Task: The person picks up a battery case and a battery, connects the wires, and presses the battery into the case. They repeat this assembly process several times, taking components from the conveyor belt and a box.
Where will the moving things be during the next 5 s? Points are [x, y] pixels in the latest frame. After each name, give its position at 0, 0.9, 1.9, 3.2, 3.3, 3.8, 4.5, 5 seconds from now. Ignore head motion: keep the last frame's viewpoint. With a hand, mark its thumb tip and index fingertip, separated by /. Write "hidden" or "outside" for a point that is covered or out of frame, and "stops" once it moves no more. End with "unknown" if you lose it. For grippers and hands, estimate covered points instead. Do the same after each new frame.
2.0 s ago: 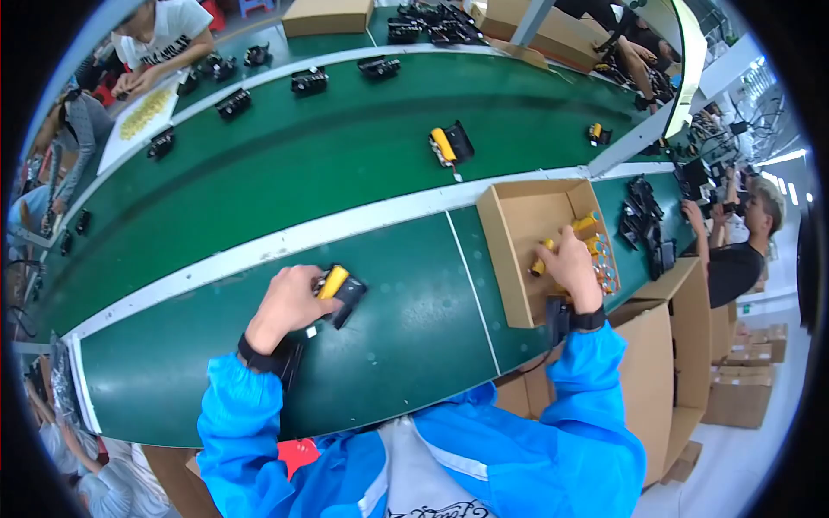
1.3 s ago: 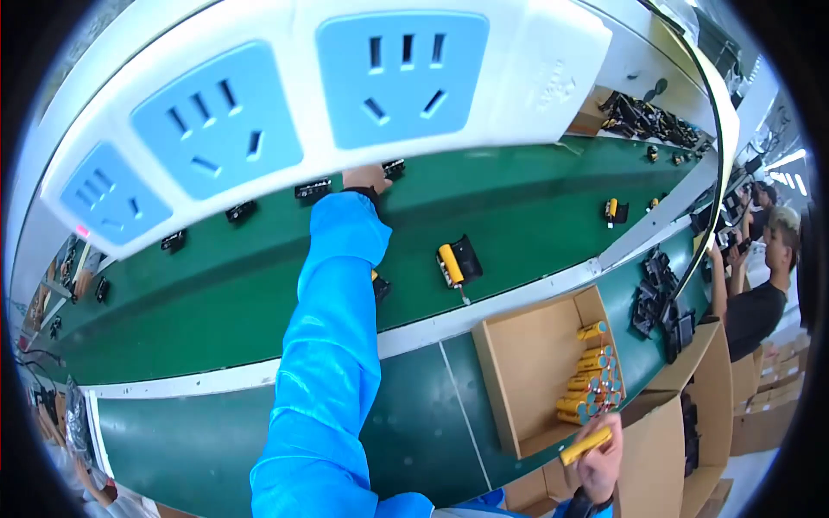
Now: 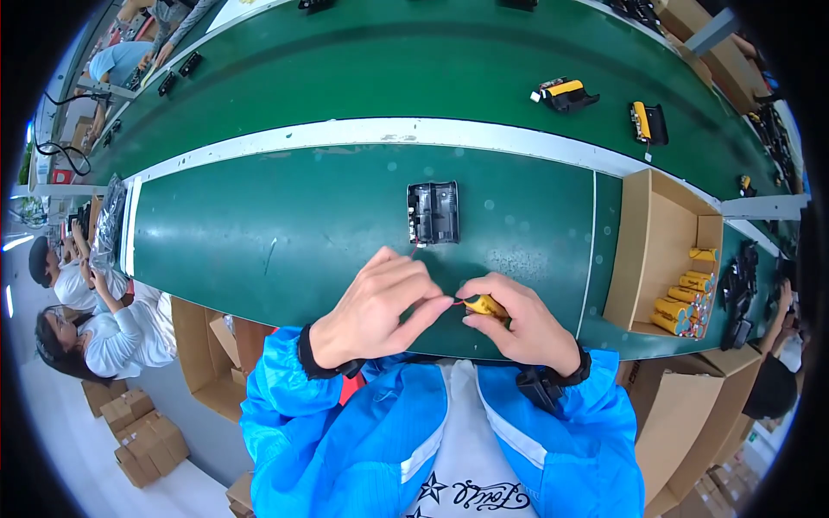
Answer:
yellow cylindrical battery: [484, 306] [496, 297] hidden [506, 213] [503, 213] [468, 201] [456, 192] [449, 196]
black plastic battery case: [433, 212] [456, 216] [457, 214] [458, 214] [463, 214] [462, 202] [446, 199] [451, 205]
left hand: [442, 307]/[439, 302] [439, 227]/[432, 179] [446, 228]/[439, 189] [454, 230]/[438, 202] [457, 229]/[440, 202] [453, 229]/[443, 197] [463, 216]/[427, 186] [442, 225]/[426, 187]
right hand: [471, 308]/[468, 288] [481, 256]/[472, 263] [464, 207]/[466, 200] [502, 230]/[507, 198] [492, 232]/[502, 196] [444, 224]/[470, 180] [431, 215]/[457, 171] [435, 222]/[451, 170]

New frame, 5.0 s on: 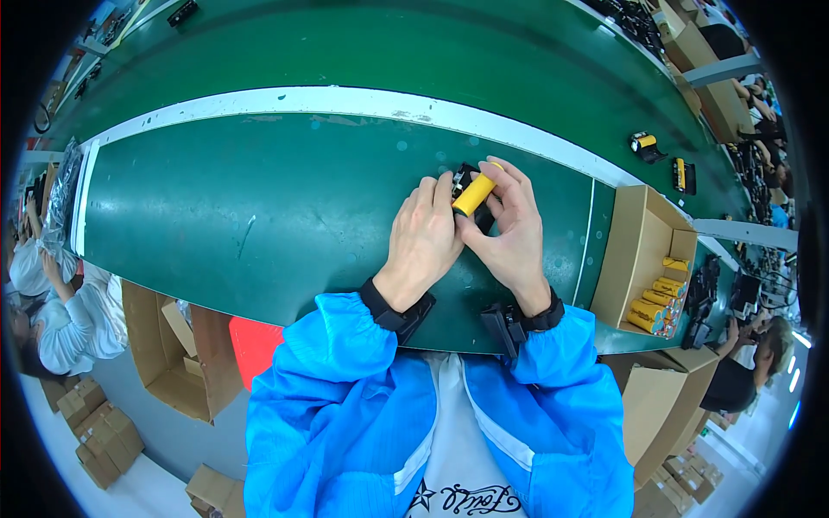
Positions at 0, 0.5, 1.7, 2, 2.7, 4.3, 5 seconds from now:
yellow cylindrical battery: [477, 190] [472, 191] [445, 191] [441, 189] [437, 208] [428, 201] [424, 206]
black plastic battery case: [473, 198] [472, 203] [448, 201] [443, 200] [445, 217] [429, 219] [424, 222]
left hand: [456, 217]/[445, 175] [437, 214]/[443, 182] [415, 220]/[417, 187] [432, 202]/[420, 186] [440, 223]/[425, 193] [427, 204]/[419, 177] [418, 260]/[405, 204]
right hand: [458, 215]/[482, 163] [453, 218]/[479, 169] [435, 220]/[442, 176] [436, 216]/[453, 165] [434, 242]/[448, 182] [419, 244]/[437, 181] [419, 239]/[424, 194]

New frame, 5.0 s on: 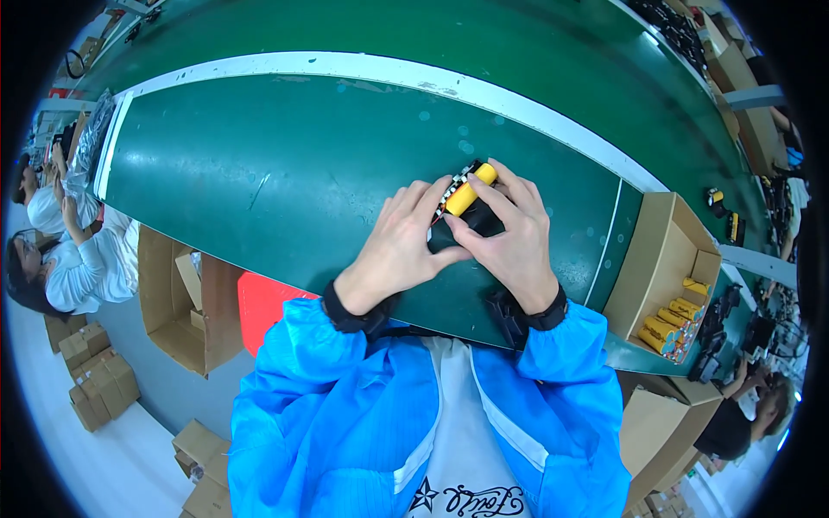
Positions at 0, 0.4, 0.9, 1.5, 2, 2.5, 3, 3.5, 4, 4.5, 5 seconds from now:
yellow cylindrical battery: [470, 189] [469, 193] [473, 191] [482, 196] [486, 195] [475, 197] [467, 200] [490, 195] [462, 200] [455, 194] [442, 205]
black plastic battery case: [468, 205] [465, 205] [471, 202] [473, 197] [465, 196] [462, 203] [470, 205] [461, 217] [454, 203] [454, 211] [440, 216]
left hand: [457, 241]/[452, 184] [459, 238]/[447, 182] [459, 234]/[449, 181] [456, 236]/[446, 182] [467, 218]/[453, 179] [468, 215]/[451, 194] [446, 216]/[445, 198] [449, 225]/[446, 203] [444, 218]/[433, 197] [434, 214]/[429, 192] [415, 240]/[422, 197]
right hand: [461, 220]/[471, 177] [459, 224]/[468, 185] [464, 219]/[479, 182] [469, 220]/[494, 160] [462, 217]/[494, 171] [451, 215]/[483, 170] [454, 222]/[478, 172] [470, 222]/[487, 176] [438, 225]/[464, 183] [433, 219]/[457, 176] [430, 228]/[446, 184]

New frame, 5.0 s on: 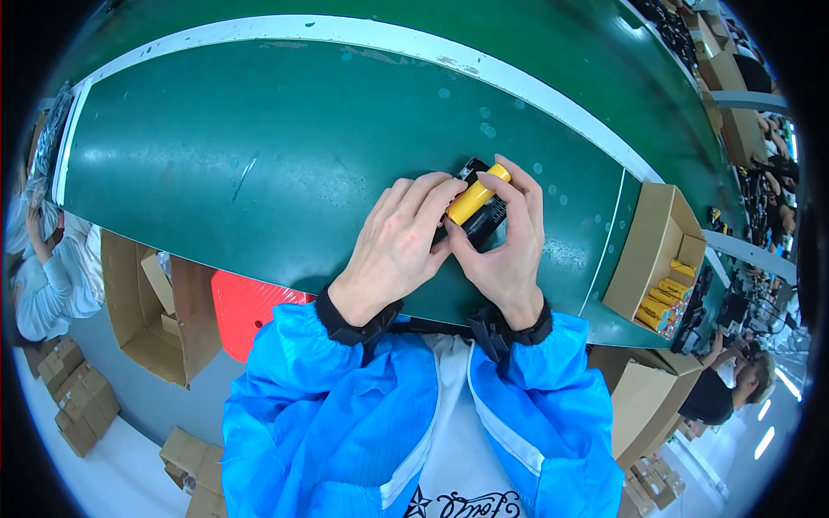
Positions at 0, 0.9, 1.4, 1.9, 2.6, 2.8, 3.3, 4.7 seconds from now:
yellow cylindrical battery: [477, 194] [467, 195] [460, 196] [461, 199] [459, 195] [462, 197] [490, 201] [505, 220]
black plastic battery case: [474, 206] [467, 204] [455, 201] [454, 201] [455, 204] [461, 207] [481, 206] [497, 219]
left hand: [443, 230]/[459, 186] [435, 232]/[450, 183] [433, 228]/[447, 180] [434, 232]/[451, 183] [447, 236]/[447, 179] [454, 233]/[446, 179] [466, 218]/[453, 170] [462, 250]/[454, 188]
right hand: [460, 218]/[485, 173] [458, 225]/[475, 170] [455, 226]/[462, 165] [459, 227]/[465, 171] [453, 229]/[471, 167] [455, 229]/[477, 170] [468, 231]/[485, 177] [478, 250]/[501, 168]

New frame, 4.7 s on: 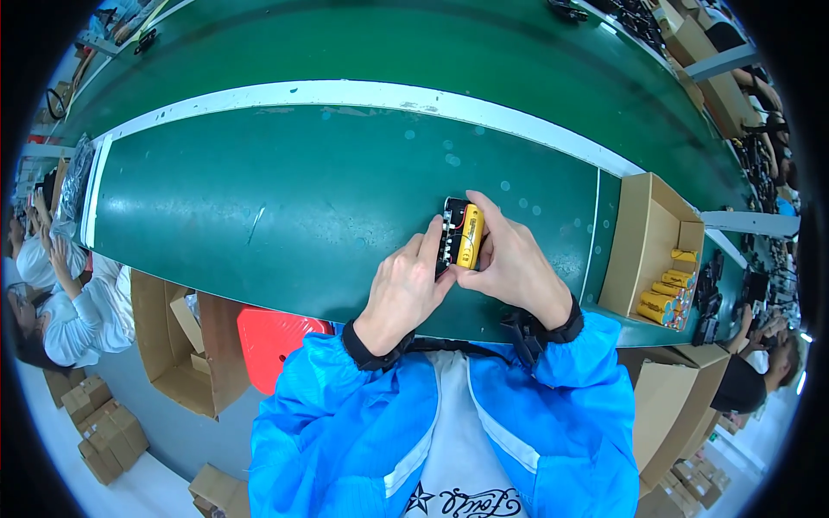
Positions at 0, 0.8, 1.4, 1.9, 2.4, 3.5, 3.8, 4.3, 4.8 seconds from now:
yellow cylindrical battery: [470, 236] [453, 235] [451, 227] [479, 231] [536, 233] [647, 93] stops
black plastic battery case: [462, 236] [452, 235] [452, 233] [480, 234] [541, 238] [650, 101] stops
yellow cylindrical battery: hidden hidden hidden hidden hidden [696, 315] [680, 331] [569, 269] [546, 262]
black plastic battery case: hidden hidden hidden hidden [610, 10] [556, 1] [567, 10] [497, 140] [497, 140]
left hand: [449, 271]/[433, 216] [442, 270]/[437, 219] [463, 248]/[447, 211] [454, 235]/[452, 222] [467, 247]/[447, 201] [548, 1]/outside [537, 20]/[539, 7] [525, 271]/[550, 231] [537, 271]/[525, 243]
right hand: [461, 269]/[470, 191] [463, 259]/[462, 190] [465, 256]/[466, 198] [457, 262]/[469, 201] [550, 271]/[571, 232] [708, 298]/[709, 290] [705, 331]/[700, 339] [581, 273]/[577, 255] [576, 229]/[549, 223]

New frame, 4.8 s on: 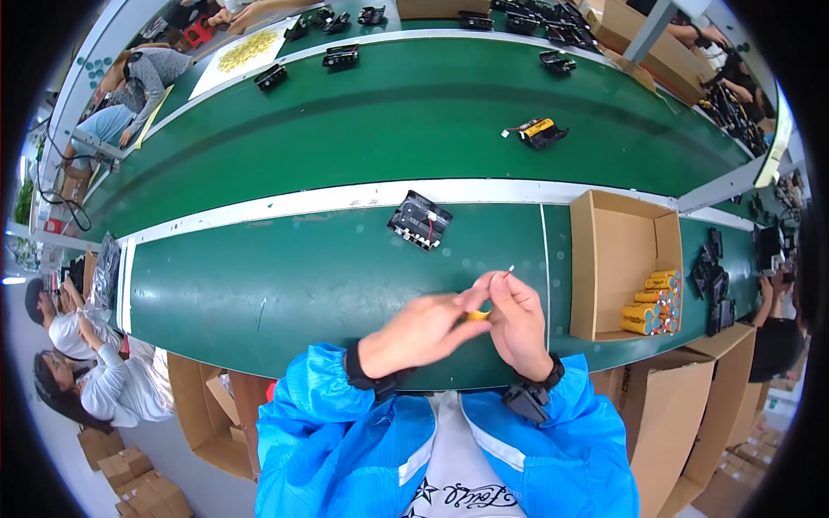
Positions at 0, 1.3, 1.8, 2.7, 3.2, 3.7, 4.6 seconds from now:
yellow cylindrical battery: [478, 312] hidden hidden [470, 256] hidden hidden [485, 277]
black plastic battery case: [420, 220] [441, 261] [445, 255] [438, 251] hidden hidden [448, 271]
left hand: [478, 322]/[464, 301] [433, 282]/[426, 236] [436, 279]/[432, 237] [431, 264]/[416, 228] [432, 248]/[425, 230] [424, 243]/[407, 226] [442, 287]/[430, 251]
right hand: [498, 277]/[474, 278] [442, 258]/[443, 252] [442, 256]/[441, 252] [477, 265]/[472, 246] [481, 253]/[471, 236] [479, 249]/[468, 234] [463, 293]/[482, 265]

